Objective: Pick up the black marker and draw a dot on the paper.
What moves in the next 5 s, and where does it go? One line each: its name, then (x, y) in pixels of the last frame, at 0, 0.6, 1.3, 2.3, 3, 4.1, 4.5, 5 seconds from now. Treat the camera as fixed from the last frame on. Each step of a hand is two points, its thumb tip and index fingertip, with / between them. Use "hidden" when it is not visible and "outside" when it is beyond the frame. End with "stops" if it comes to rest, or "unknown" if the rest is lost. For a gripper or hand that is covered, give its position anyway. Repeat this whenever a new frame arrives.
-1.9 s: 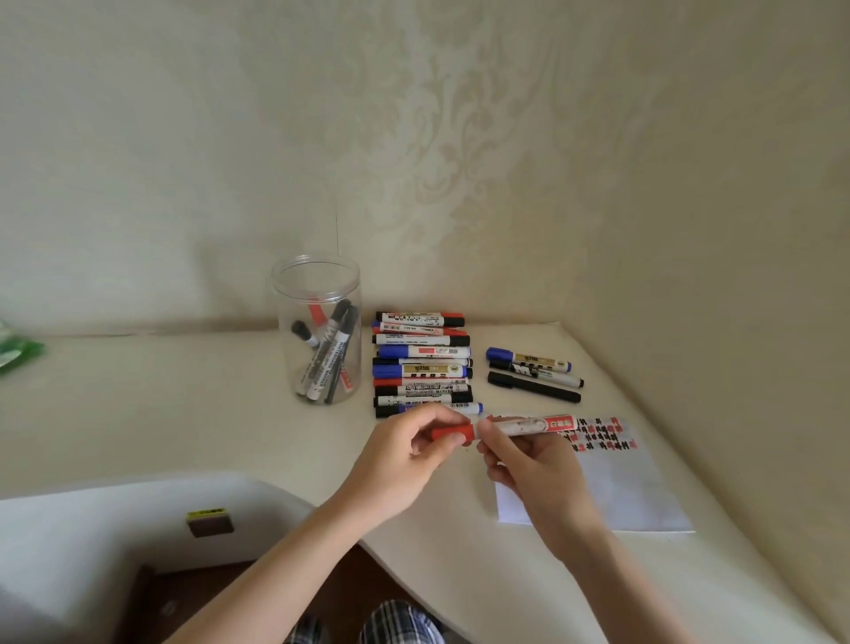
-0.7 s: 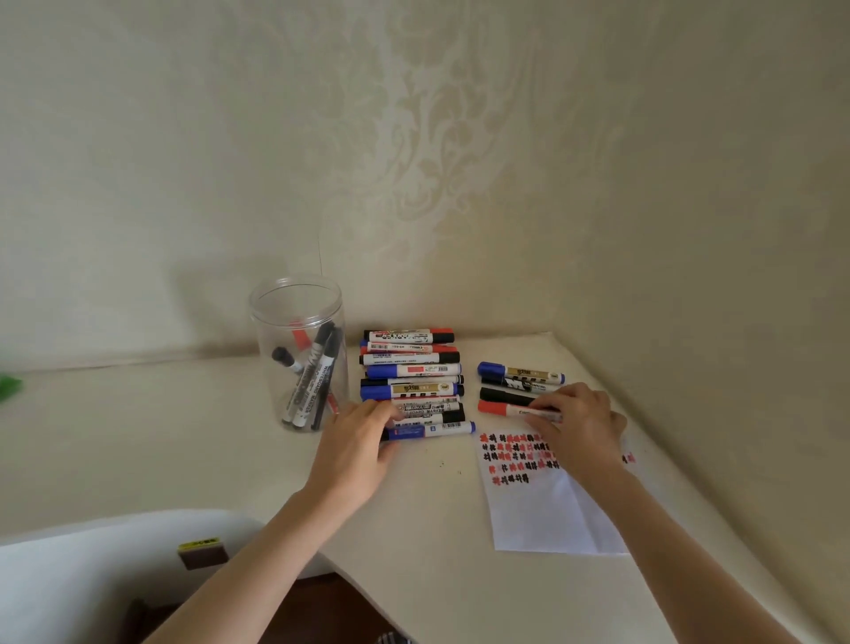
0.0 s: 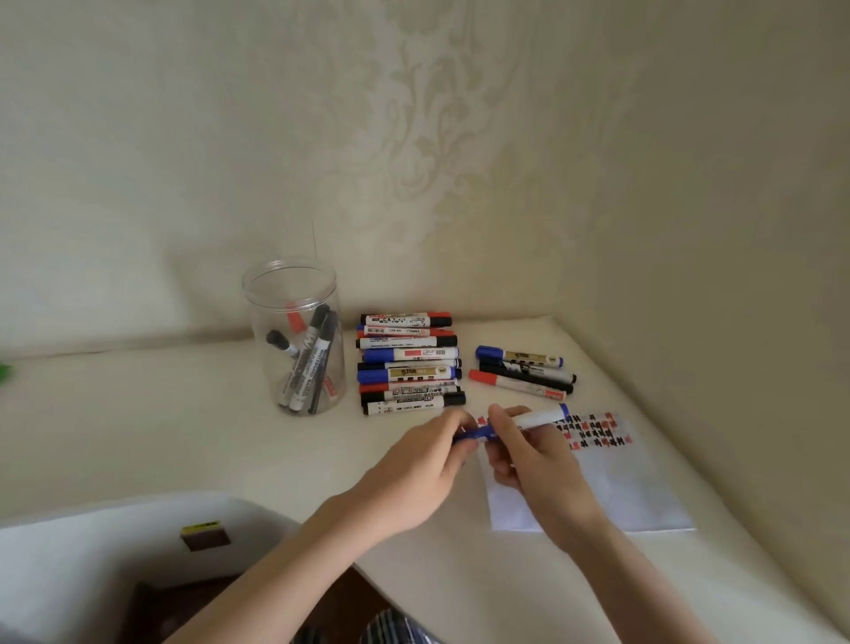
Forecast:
blue and white marker with black cap: (513, 424) (610, 428) (588, 418) (590, 422) (597, 420) (519, 428) (512, 434) (503, 424)
left hand: (475, 440)/(477, 438) (500, 471)/(490, 425) (534, 480)/(519, 439) (534, 479)/(518, 438) (531, 477)/(518, 429) (461, 445)/(464, 430) (455, 443)/(459, 427) (453, 425)/(459, 406)
right hand: (490, 409)/(480, 438) (587, 412)/(565, 418) (540, 438)/(550, 445) (541, 437)/(552, 454) (544, 432)/(550, 443) (487, 423)/(478, 437) (475, 428)/(468, 441) (514, 424)/(507, 413)

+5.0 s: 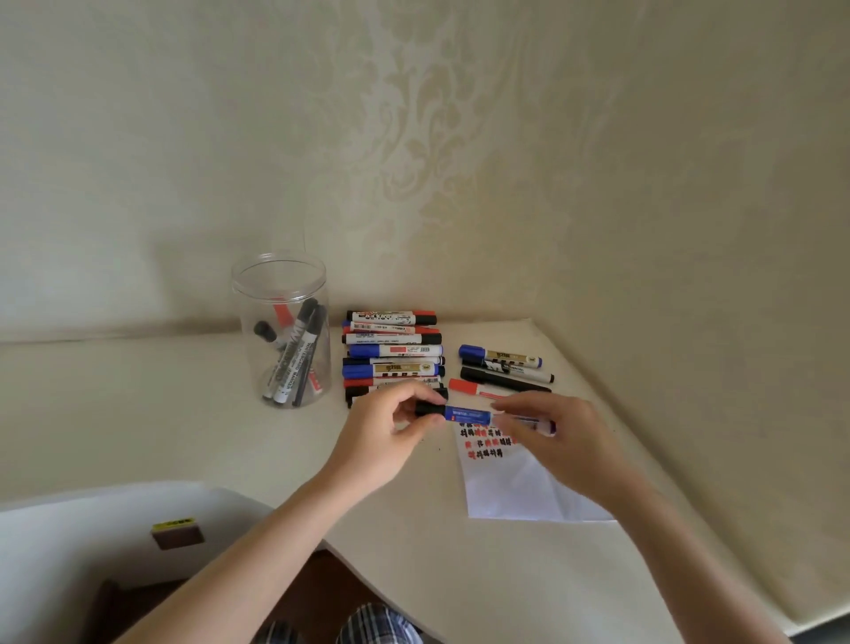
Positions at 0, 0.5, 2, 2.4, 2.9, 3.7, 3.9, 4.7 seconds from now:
blue and white marker with black cap: (485, 417) (494, 398) (505, 390) stops
black-capped white marker: (359, 398) (408, 396) (505, 416) (509, 416) (586, 406) (563, 416) stops
left hand: (437, 418)/(443, 400) (380, 427)/(389, 400) (467, 432)/(467, 415) (478, 436)/(477, 438) (500, 462)/(492, 426) (506, 466)/(491, 433) stops
right hand: (495, 418)/(488, 407) (499, 403)/(501, 389) (476, 414)/(475, 422) (485, 418)/(480, 436) (563, 400)/(550, 410) (521, 432)/(529, 438) (519, 431)/(526, 440) (517, 437)/(522, 440)

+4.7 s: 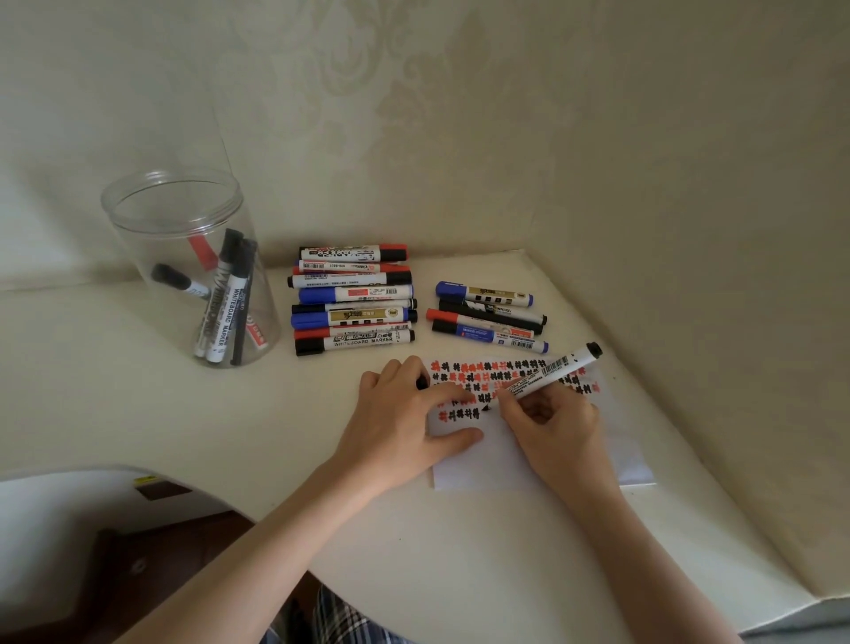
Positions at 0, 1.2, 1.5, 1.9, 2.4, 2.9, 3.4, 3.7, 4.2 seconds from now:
black-capped white marker: (547, 374) (557, 373) (571, 368) (567, 362) (480, 377) (450, 382) (403, 380) (295, 328) (143, 139)
left hand: (484, 430)/(469, 390) (480, 429)/(468, 386) (420, 381)/(428, 380) (391, 415)/(405, 381) (388, 407)/(386, 386) (386, 410)/(386, 391) (352, 392)/(340, 353) (271, 319)/(229, 271) (75, 91)/outside
right hand: (499, 393)/(505, 396) (510, 385)/(515, 393) (524, 372)/(521, 380) (519, 354)/(506, 389) (433, 373)/(426, 404) (397, 382)/(412, 433) (413, 376)/(417, 378) (302, 376)/(313, 360) (316, 353)/(308, 339)

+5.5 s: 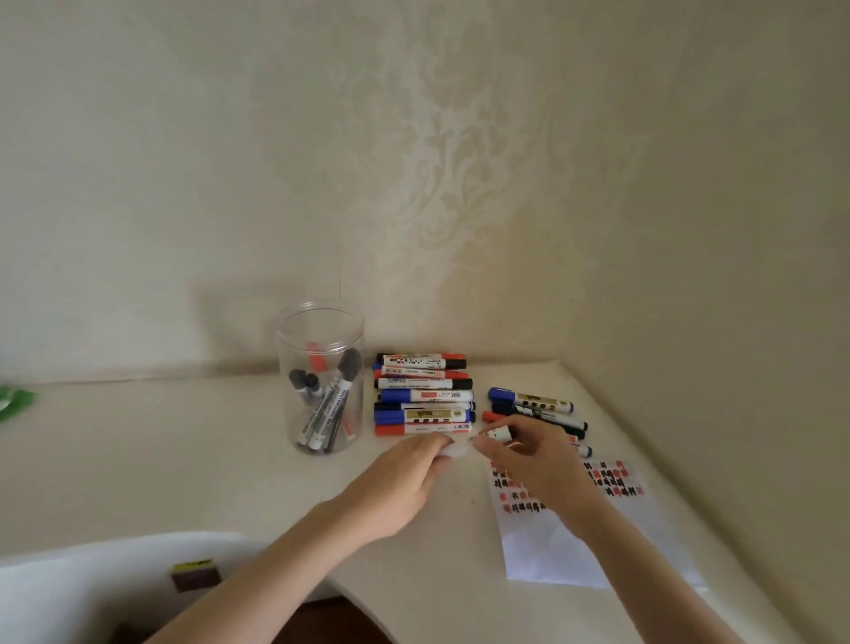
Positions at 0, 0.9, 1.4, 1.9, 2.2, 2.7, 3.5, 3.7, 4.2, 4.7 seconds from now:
black-capped white marker: (471, 444) (595, 481) (632, 468) (611, 478) (603, 475) (601, 473) (600, 475) (607, 472) (591, 462) (554, 458)
left hand: (448, 458)/(456, 457) (561, 504)/(554, 476) (552, 525)/(539, 479) (552, 525)/(535, 479) (553, 526)/(535, 479) (552, 526)/(533, 478) (552, 526)/(534, 477) (548, 523)/(534, 473) (483, 488)/(475, 444) (482, 479)/(483, 466)
right hand: (476, 436)/(478, 435) (582, 471)/(570, 477) (593, 457)/(584, 461) (560, 485)/(566, 487) (558, 484)/(565, 495) (557, 487)/(563, 495) (557, 486)/(562, 494) (562, 482)/(566, 489) (550, 457)/(542, 469) (518, 452)/(515, 478)

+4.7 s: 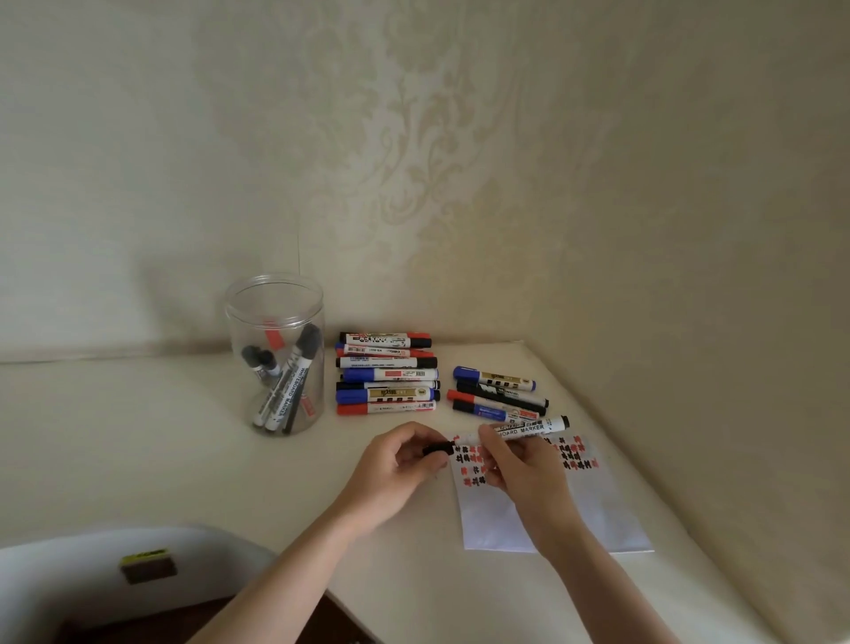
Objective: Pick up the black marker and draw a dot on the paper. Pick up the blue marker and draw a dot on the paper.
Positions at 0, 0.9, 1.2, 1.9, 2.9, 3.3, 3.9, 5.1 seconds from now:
black-capped white marker: (515, 433) (491, 438) (459, 436) (483, 417) (487, 426) stops
blue marker with gold label: (386, 394) (386, 394) (386, 394) (398, 395) (496, 442) (585, 446) (565, 454) (561, 455)
left hand: (445, 456)/(446, 443) (445, 459)/(444, 447) (425, 428)/(431, 412) (378, 401)/(381, 373) (473, 454)/(478, 454) (492, 496)/(486, 439) (495, 501)/(488, 456) (496, 501)/(485, 457)
right hand: (481, 429)/(477, 454) (450, 437)/(453, 462) (486, 449)/(481, 444) (494, 411)/(494, 390) (476, 430)/(475, 462) (563, 431)/(547, 432) (524, 456)/(536, 483) (521, 460)/(535, 479)

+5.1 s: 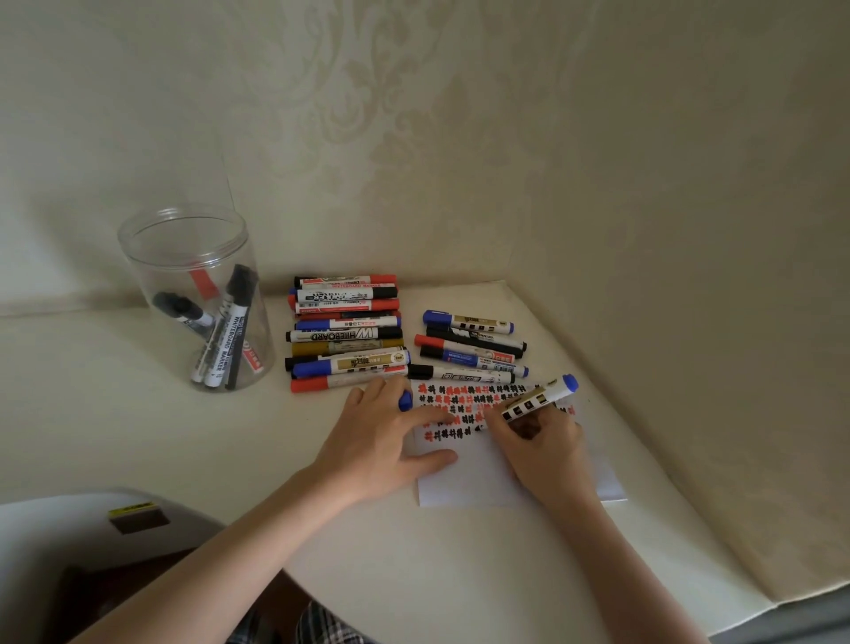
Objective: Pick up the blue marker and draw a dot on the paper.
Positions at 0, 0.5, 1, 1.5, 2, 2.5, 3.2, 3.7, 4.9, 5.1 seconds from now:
blue marker with gold label: (533, 401) (532, 402) (547, 380) (468, 380) (436, 383) (439, 407) (482, 343) (466, 336) (471, 344) (471, 344)
blue marker with gold label: (351, 364) (351, 364) (351, 364) (351, 364) (351, 364) (351, 364) (357, 363) (363, 360) (516, 398) (563, 395)
left hand: (458, 453)/(451, 406) (456, 453)/(450, 406) (395, 391)/(409, 377) (387, 387)/(398, 371) (387, 387)/(397, 382) (390, 406)/(401, 401) (328, 385)/(325, 352) (337, 376)/(337, 353) (451, 432)/(450, 388) (459, 453)/(452, 401)
right hand: (488, 408)/(504, 428) (490, 412)/(504, 433) (507, 362)/(494, 374) (439, 372)/(438, 378) (406, 375)/(406, 394) (411, 403)/(411, 416) (493, 347)/(497, 333) (475, 330)/(487, 312) (503, 386)/(484, 396) (540, 382)/(523, 386)

